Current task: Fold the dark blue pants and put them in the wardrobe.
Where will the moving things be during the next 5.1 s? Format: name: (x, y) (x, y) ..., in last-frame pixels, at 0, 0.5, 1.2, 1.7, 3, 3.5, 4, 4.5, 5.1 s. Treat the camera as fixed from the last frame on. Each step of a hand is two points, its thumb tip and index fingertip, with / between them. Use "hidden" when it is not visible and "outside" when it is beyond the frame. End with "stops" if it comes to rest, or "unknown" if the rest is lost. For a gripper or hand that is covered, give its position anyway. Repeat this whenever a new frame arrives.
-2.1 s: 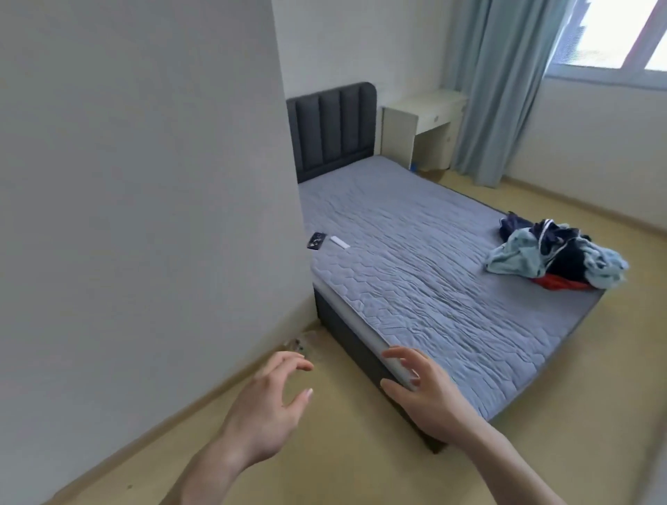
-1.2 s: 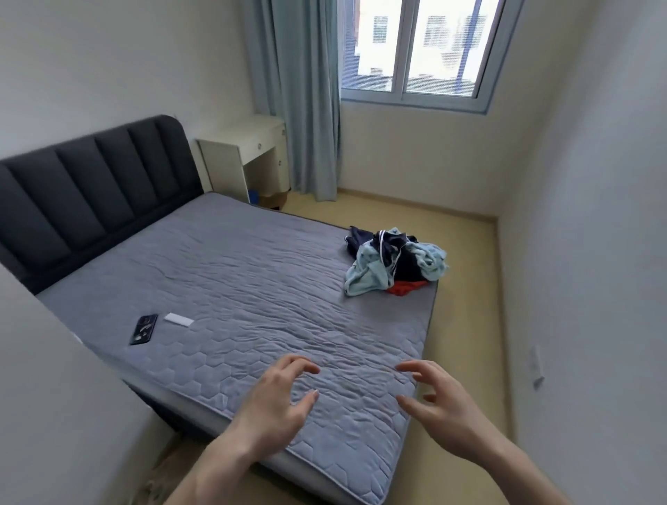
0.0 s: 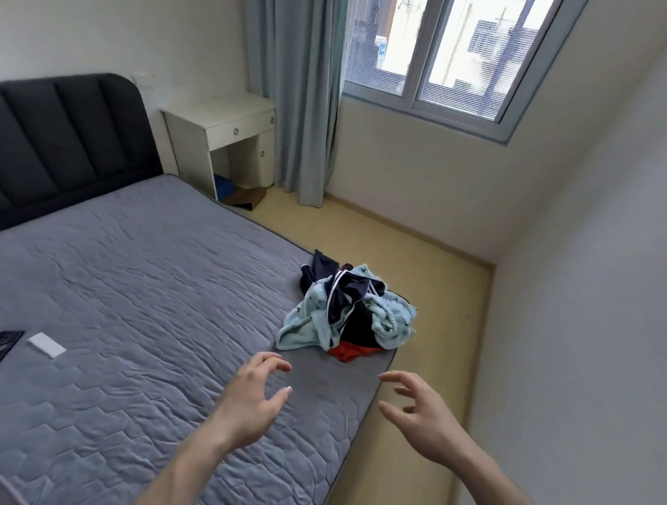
dark blue pants with white side stripes: (351, 302) (351, 302) (351, 302) (354, 282) (237, 335) (276, 365) (276, 391) (286, 424) (294, 436)
left hand: (289, 388)/(291, 371) (314, 321)/(313, 311) (343, 289)/(342, 284) (346, 301)/(345, 289) (202, 241)/(212, 248) (334, 407)/(293, 378) (267, 385)/(267, 380) (303, 374)/(285, 382) (284, 451)/(260, 476)
right hand: (380, 401)/(378, 379) (384, 323)/(382, 310) (366, 292)/(362, 285) (366, 261)/(365, 262) (290, 353)/(302, 361) (254, 310)/(251, 321) (299, 308)/(295, 308) (308, 357)/(292, 363) (332, 353)/(338, 350)

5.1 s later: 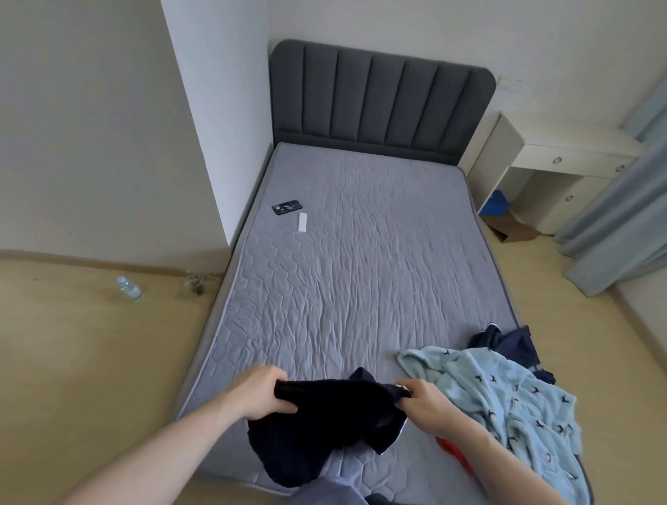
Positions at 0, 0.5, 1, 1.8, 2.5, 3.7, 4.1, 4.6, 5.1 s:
dark blue pants with white side stripes: (325, 419) (340, 325) (379, 100) (335, 348) (329, 391) (352, 364) (350, 358) (350, 358) (347, 339)
left hand: (297, 408)/(274, 399) (307, 271)/(297, 272) outside (309, 388)/(299, 384) (293, 458)/(297, 444) (375, 428)/(372, 400) (357, 412)/(357, 407) (320, 333)/(295, 325) (322, 322)/(291, 328)
right hand: (405, 404)/(412, 407) (412, 284)/(400, 286) (470, 29)/(477, 32) (371, 378)/(370, 379) (368, 464)/(362, 452) (403, 431)/(395, 422) (388, 408)/(383, 402) (358, 341)/(360, 334) (352, 316)/(349, 315)

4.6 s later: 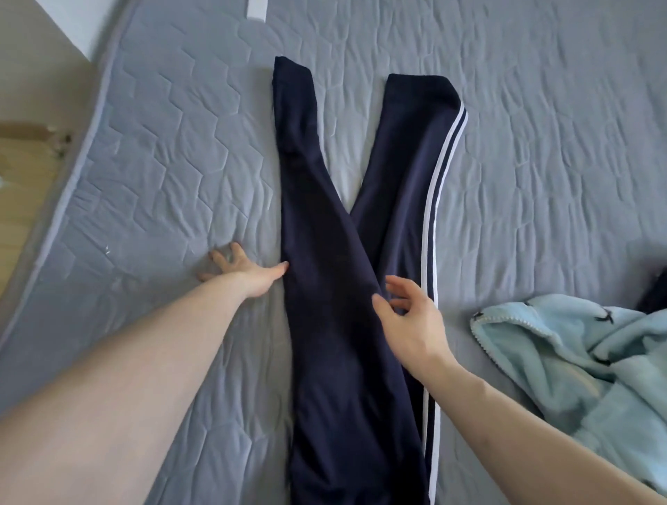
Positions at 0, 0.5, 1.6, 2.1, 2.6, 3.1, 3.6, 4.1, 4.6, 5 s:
dark blue pants with white side stripes: (354, 297) (352, 270) (381, 246) (385, 250) (389, 275) (380, 317) (377, 343) (376, 349) (368, 412) (386, 396)
left hand: (286, 262)/(229, 242) (294, 234)/(228, 245) (297, 233)/(224, 244) (297, 228)/(220, 243) (302, 237)/(226, 243) (310, 316)/(237, 277) outside/(321, 497) outside outside outside
right hand: (375, 294)/(383, 274) (364, 225)/(355, 221) (361, 122)/(357, 126) (408, 151)/(436, 149) (425, 252)/(432, 271) (419, 366)/(426, 360) (435, 456)/(441, 453) outside outside outside

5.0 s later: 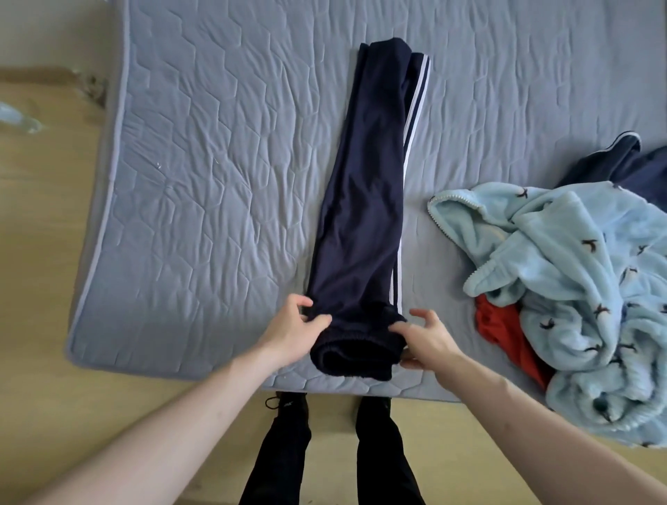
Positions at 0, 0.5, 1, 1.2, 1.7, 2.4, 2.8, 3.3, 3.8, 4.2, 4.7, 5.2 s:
dark blue pants with white side stripes: (362, 239) (370, 197) (367, 199) (368, 199) (365, 266) (374, 234) (378, 209) (382, 218) (381, 276) (380, 279) (366, 310) (332, 422)
left hand: (331, 314)/(315, 306) (333, 174)/(324, 173) (332, 255)/(307, 249) (334, 251)/(318, 251) (335, 331)/(316, 328) (329, 211)/(332, 226) (341, 217)/(316, 215) (355, 266)/(349, 268) (394, 286)/(385, 284) (369, 253)/(351, 232) (328, 306)/(318, 304) (163, 426)/(183, 379)
right hand: (391, 326)/(403, 318) (418, 197)/(413, 198) (384, 255)/(411, 249) (381, 256)/(393, 256) (387, 335)/(390, 335) (424, 238)/(418, 243) (405, 219)/(417, 225) (382, 263)/(391, 273) (423, 306)/(449, 307) (406, 316)/(421, 315) (434, 323)/(427, 313) (522, 386)/(503, 354)

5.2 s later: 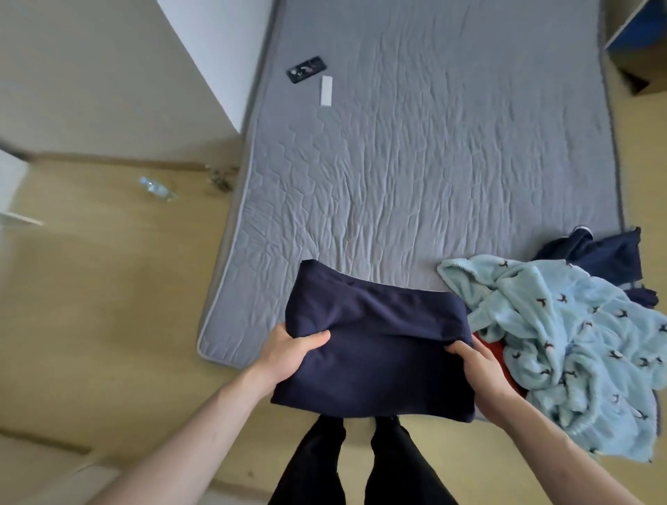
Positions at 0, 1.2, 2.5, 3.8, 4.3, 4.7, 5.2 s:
dark blue pants with white side stripes: (375, 349) outside outside outside outside outside outside
left hand: (330, 338)/(325, 333) outside outside outside outside outside outside
right hand: (445, 347)/(437, 334) outside outside outside outside outside outside

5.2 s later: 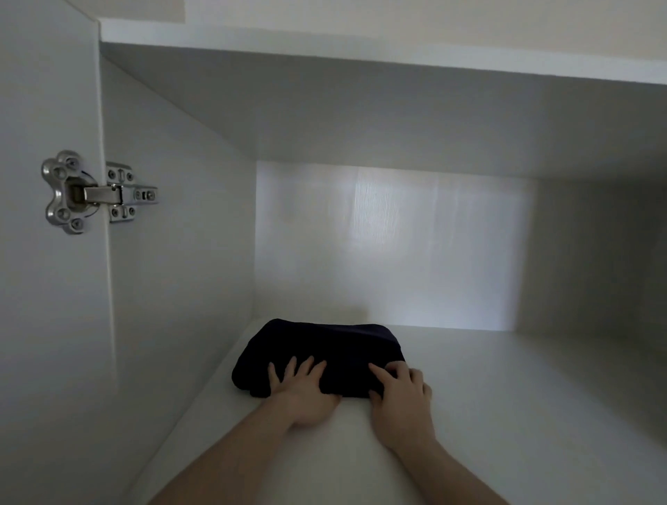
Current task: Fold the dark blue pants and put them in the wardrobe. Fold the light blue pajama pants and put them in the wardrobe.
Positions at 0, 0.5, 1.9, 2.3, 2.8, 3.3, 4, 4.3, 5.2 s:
dark blue pants with white side stripes: (321, 356) (315, 334) (340, 361) (340, 361) hidden hidden hidden hidden hidden
left hand: (343, 387)/(323, 356) (328, 357)/(314, 334) (357, 489)/(337, 438) outside unknown
right hand: (372, 386)/(370, 359) (359, 380)/(368, 351) outside/(413, 458) outside unknown

